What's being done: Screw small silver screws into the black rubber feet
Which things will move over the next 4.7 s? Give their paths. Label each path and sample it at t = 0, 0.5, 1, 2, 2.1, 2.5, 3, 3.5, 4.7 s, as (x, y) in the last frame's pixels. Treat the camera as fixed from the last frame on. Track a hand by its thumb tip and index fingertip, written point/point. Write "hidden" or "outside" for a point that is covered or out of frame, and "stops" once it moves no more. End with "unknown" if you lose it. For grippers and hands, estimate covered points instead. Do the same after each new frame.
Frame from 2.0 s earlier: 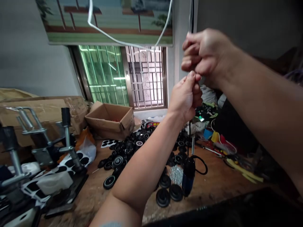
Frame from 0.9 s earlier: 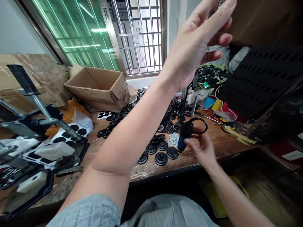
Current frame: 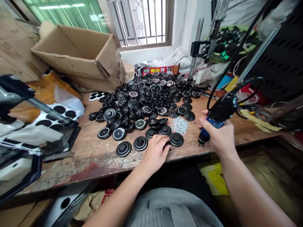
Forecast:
blue and black electric screwdriver: (217, 117) (217, 110) (204, 117) (204, 117) (204, 117) (204, 117) (204, 117) (204, 117) hidden
round black rubber foot: (177, 139) (170, 143) (163, 146) (171, 141) (171, 141) (163, 147) (160, 148) (162, 148) (167, 148)
round black rubber foot: (165, 146) (160, 142) (157, 143) (152, 144) (148, 143) (155, 146) (145, 144) stops
small black plastic knob: hidden hidden hidden hidden hidden hidden (163, 132) (164, 145) hidden
left hand: (168, 144)/(171, 139) (185, 138)/(184, 136) (164, 150)/(163, 139) (153, 149)/(150, 136) (149, 148)/(146, 135) (155, 150)/(156, 139) (155, 150)/(155, 139) (169, 155)/(164, 137) (172, 142)/(172, 136)
right hand: (200, 119)/(203, 117) (197, 116)/(204, 111) (164, 130)/(159, 127) (165, 115)/(162, 114) (169, 126)/(166, 124) (166, 136)/(163, 132) (166, 134)/(165, 130) (168, 149)/(165, 146) unknown

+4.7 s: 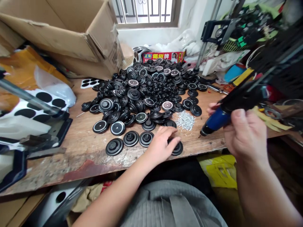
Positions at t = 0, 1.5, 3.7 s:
left hand: (181, 139)/(181, 133) (210, 127)/(226, 127) (177, 152)/(176, 161)

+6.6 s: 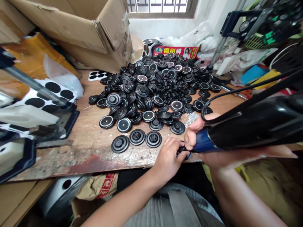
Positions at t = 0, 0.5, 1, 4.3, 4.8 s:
blue and black electric screwdriver: (239, 131) (238, 128) (256, 121) hidden hidden
right hand: (293, 154)/(197, 124) (274, 147)/(196, 128) outside/(236, 115) unknown

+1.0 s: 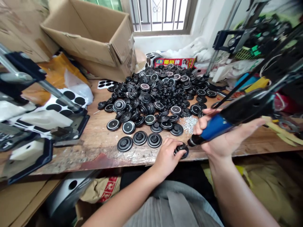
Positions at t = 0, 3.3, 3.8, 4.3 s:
blue and black electric screwdriver: (228, 118) hidden (265, 86) (241, 106)

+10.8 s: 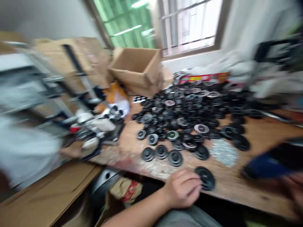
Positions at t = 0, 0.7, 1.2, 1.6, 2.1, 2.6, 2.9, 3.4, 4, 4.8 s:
round black rubber foot: (205, 178) (199, 179) (196, 180) (193, 178) (191, 174) (179, 168) (179, 173) (182, 169) (175, 169) (167, 165)
small black plastic knob: hidden (128, 188) (138, 182) (159, 179) (186, 174) (174, 167) hidden hidden hidden hidden
left hand: (199, 189)/(204, 185) (139, 182)/(142, 178) (148, 176)/(151, 173) (167, 174)/(170, 166) (193, 176)/(194, 168) (176, 168)/(178, 161) (176, 170)/(180, 166) (179, 168)/(183, 168) (174, 169)/(178, 163) (166, 171)/(165, 167)

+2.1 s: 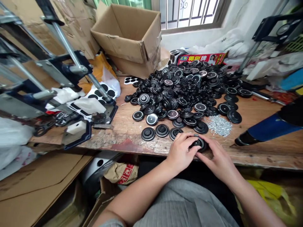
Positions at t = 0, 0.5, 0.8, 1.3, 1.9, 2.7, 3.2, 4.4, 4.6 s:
round black rubber foot: (198, 144) (190, 138) (191, 142) (189, 141) (185, 139) (176, 137) (154, 133) (125, 125) (125, 125)
round black rubber foot: (176, 134) (176, 134) (176, 134) (176, 134) (176, 134) (176, 134) (176, 134) (185, 137) (191, 142)
small black plastic knob: (193, 145) (183, 138) hidden hidden hidden hidden hidden (123, 122) (123, 122)
left hand: (199, 146)/(200, 140) (185, 139)/(185, 133) (185, 141)/(188, 138) (185, 141)/(190, 140) (181, 142)/(184, 136) (174, 144)/(173, 140) (150, 137)/(148, 133) (187, 139)/(188, 132) (193, 144)/(193, 137)
right hand: (199, 152)/(199, 136) (194, 147)/(196, 143) (187, 138)/(188, 127) (196, 126)/(193, 132) (185, 149)/(185, 139) (182, 148)/(182, 146) (192, 142)/(193, 143) (217, 135)/(217, 137) (214, 137)/(215, 138)

